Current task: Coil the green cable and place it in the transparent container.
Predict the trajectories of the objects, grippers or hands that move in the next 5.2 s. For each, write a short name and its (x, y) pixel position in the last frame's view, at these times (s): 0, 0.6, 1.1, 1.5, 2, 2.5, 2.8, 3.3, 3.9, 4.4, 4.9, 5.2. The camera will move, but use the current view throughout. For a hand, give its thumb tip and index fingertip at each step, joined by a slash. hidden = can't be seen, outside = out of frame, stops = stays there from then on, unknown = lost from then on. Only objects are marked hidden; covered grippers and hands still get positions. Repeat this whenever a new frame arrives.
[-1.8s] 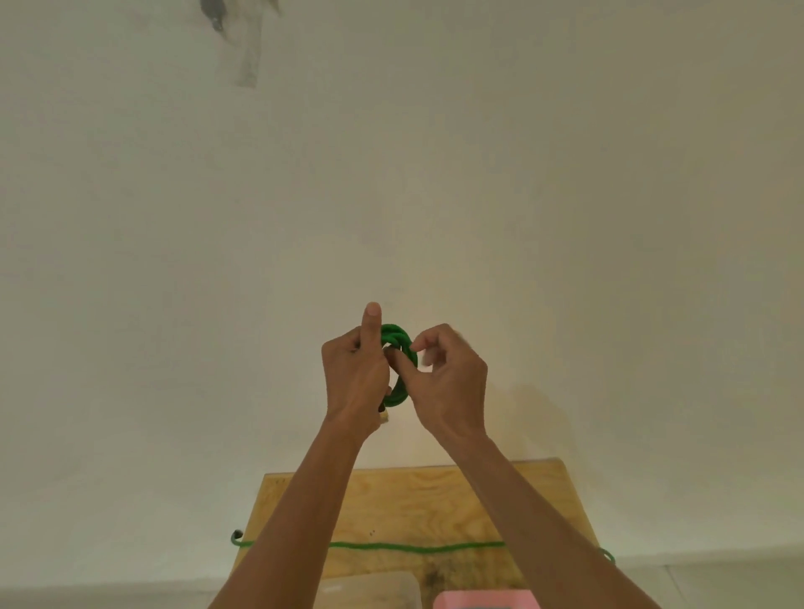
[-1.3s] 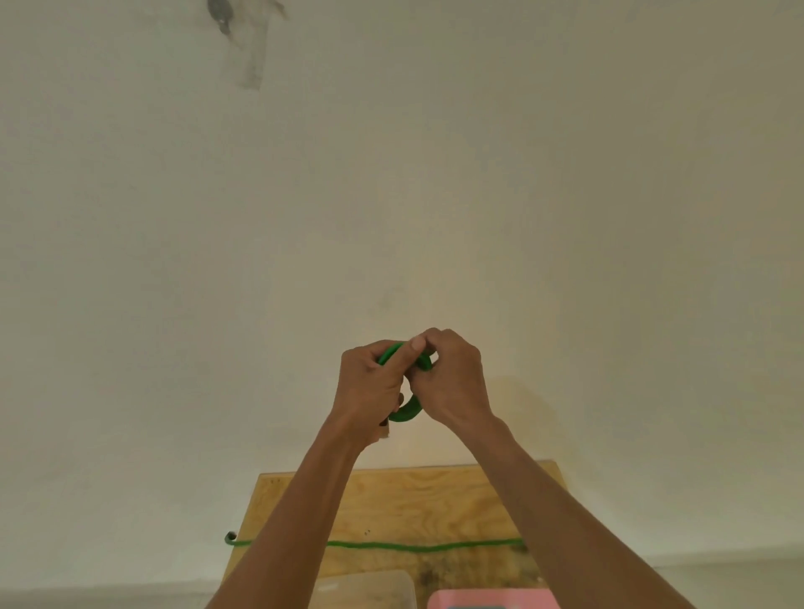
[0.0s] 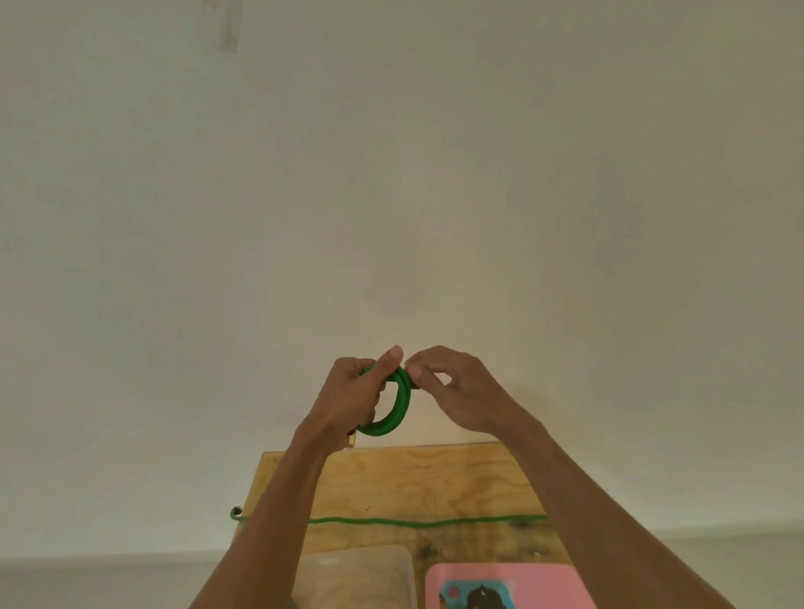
green cable: (384, 401) (468, 430) (411, 498) (336, 565) outside outside outside (323, 596) stops
green cable: (425, 525) (425, 525) (425, 525) (425, 525) (425, 525) (425, 525) (425, 525) (425, 525) (425, 525) (417, 539) (410, 431) (364, 337)
left hand: (401, 347)/(394, 392) (464, 377)/(472, 417) (389, 446)/(412, 481) (249, 524)/(256, 520) (266, 585)/(262, 559) (269, 583)/(266, 555) (268, 584)/(264, 555) (269, 584)/(263, 555) (358, 498)/(355, 485) (373, 523)/(374, 517) (351, 415)/(351, 419) (318, 345)/(324, 349)
right hand: (414, 367)/(402, 371) (476, 417)/(478, 396) (413, 481)/(416, 458) (334, 544)/(343, 530) (325, 589)/(334, 580) (325, 583)/(338, 564) (328, 588)/(336, 571) (326, 575)/(332, 563) (441, 504)/(439, 495) (480, 526)/(470, 518) (424, 435)/(426, 437) (369, 394)/(396, 364)

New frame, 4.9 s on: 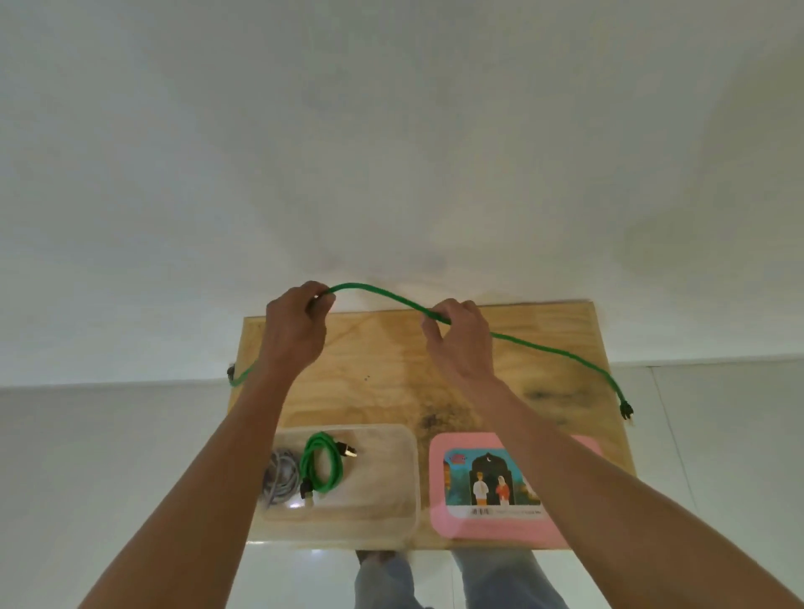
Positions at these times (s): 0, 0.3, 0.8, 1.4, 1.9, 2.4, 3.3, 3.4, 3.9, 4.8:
green cable: (408, 303) (368, 169) (399, 209) (423, 92) (385, 174) (356, 179) (422, 170) (425, 177) (362, 111) (395, 187)
left hand: (324, 293)/(327, 296) (230, 210)/(247, 215) (139, 207)/(201, 228) (190, 254)/(247, 318) (244, 102)/(362, 142) outside (373, 114)/(419, 250) (398, 125)/(428, 235) outside (350, 96)/(413, 276)
right hand: (425, 316)/(429, 315) (339, 280)/(380, 228) (226, 344)/(222, 339) (246, 123)/(309, 197) (309, 181)/(293, 224) (309, 256)/(311, 268) (348, 95)/(352, 82) (368, 102)/(350, 111) (359, 245)/(336, 201) (325, 173)/(378, 75)

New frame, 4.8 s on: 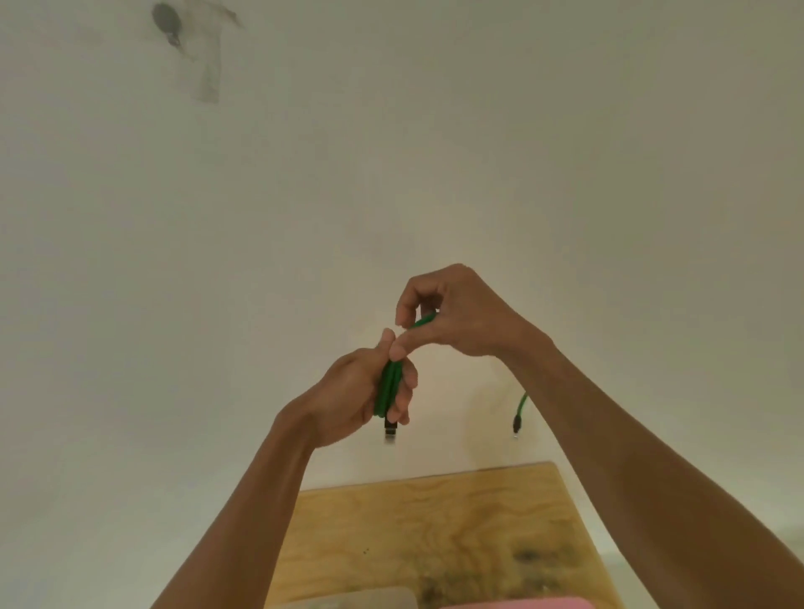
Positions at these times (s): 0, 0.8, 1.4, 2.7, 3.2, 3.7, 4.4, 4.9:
green cable: (391, 380) (362, 347) (414, 379) (399, 372) (373, 356) (379, 364) (385, 378) (392, 373)
left hand: (394, 330)/(416, 388) (377, 323)/(387, 348) (416, 330)/(439, 372) (396, 315)/(388, 381) (345, 321)/(369, 363) (364, 325)/(384, 359) (369, 334)/(387, 362) (397, 342)/(406, 350)
right hand: (389, 350)/(404, 325) (393, 391)/(382, 376) (412, 367)/(406, 381) (405, 330)/(406, 343) (394, 345)/(383, 339) (382, 363)/(385, 356) (377, 374)/(386, 354) (394, 361)/(402, 343)

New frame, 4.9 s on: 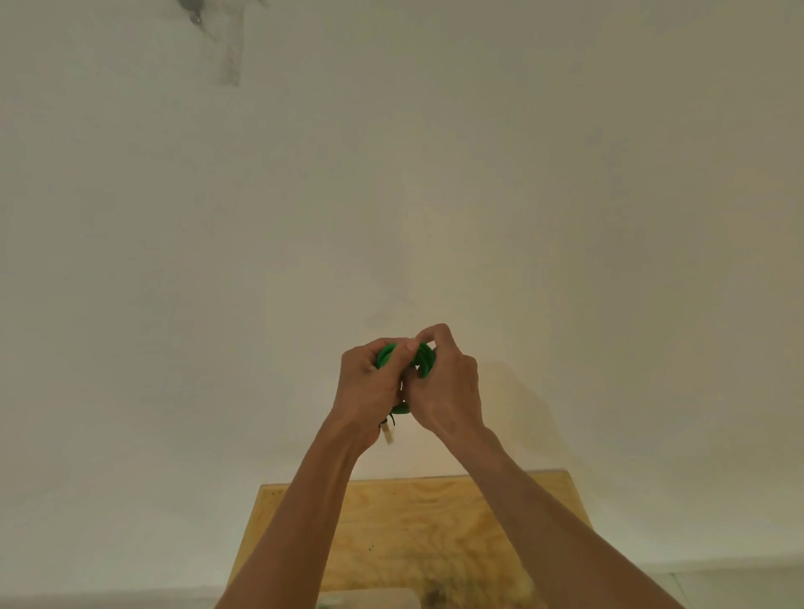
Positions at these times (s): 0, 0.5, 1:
left hand: (413, 342)/(421, 350) (402, 362)/(409, 362) (400, 350)/(394, 377)
right hand: (408, 361)/(418, 343) (401, 383)/(398, 378) (406, 370)/(406, 360)

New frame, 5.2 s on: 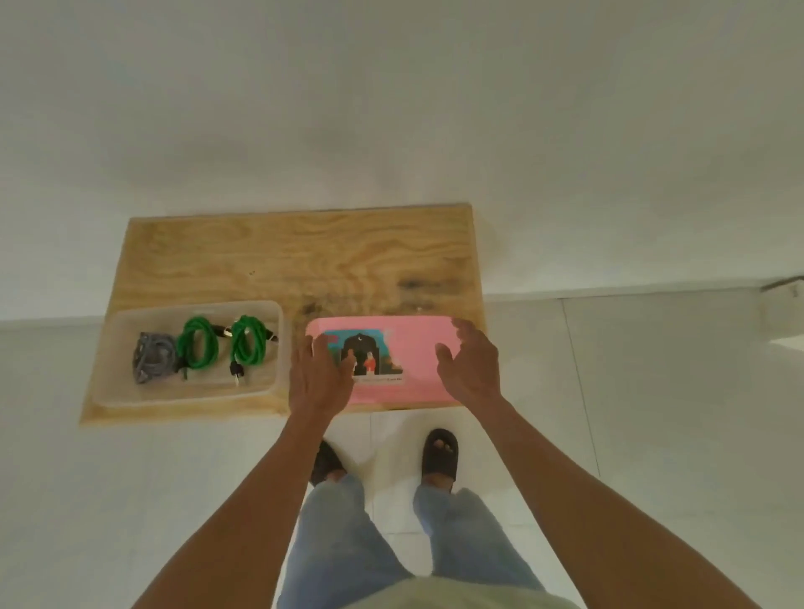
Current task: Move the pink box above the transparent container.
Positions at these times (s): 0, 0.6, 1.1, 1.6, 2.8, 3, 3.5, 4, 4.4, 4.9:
pink lid with picture sticker: (389, 359) (412, 349) (342, 317) (84, 334) (146, 358) (156, 354) (161, 359) (173, 306) (203, 231) (216, 226)
left hand: (349, 353)/(323, 335) (391, 359)/(337, 328) (339, 313)/(270, 281) (137, 319)/(85, 295) (164, 360)/(134, 317) (167, 360)/(135, 318) (162, 364)/(140, 338) (169, 312)/(145, 290) (192, 235)/(167, 222) (198, 229)/(172, 212)
right hand: (439, 341)/(453, 317) (449, 364)/(467, 329) (405, 319)/(441, 285) (209, 313)/(256, 276) (229, 355)/(251, 318) (233, 354)/(256, 319) (222, 357)/(253, 326) (222, 306)/(258, 282) (241, 229)/(271, 209) (249, 225)/(277, 203)

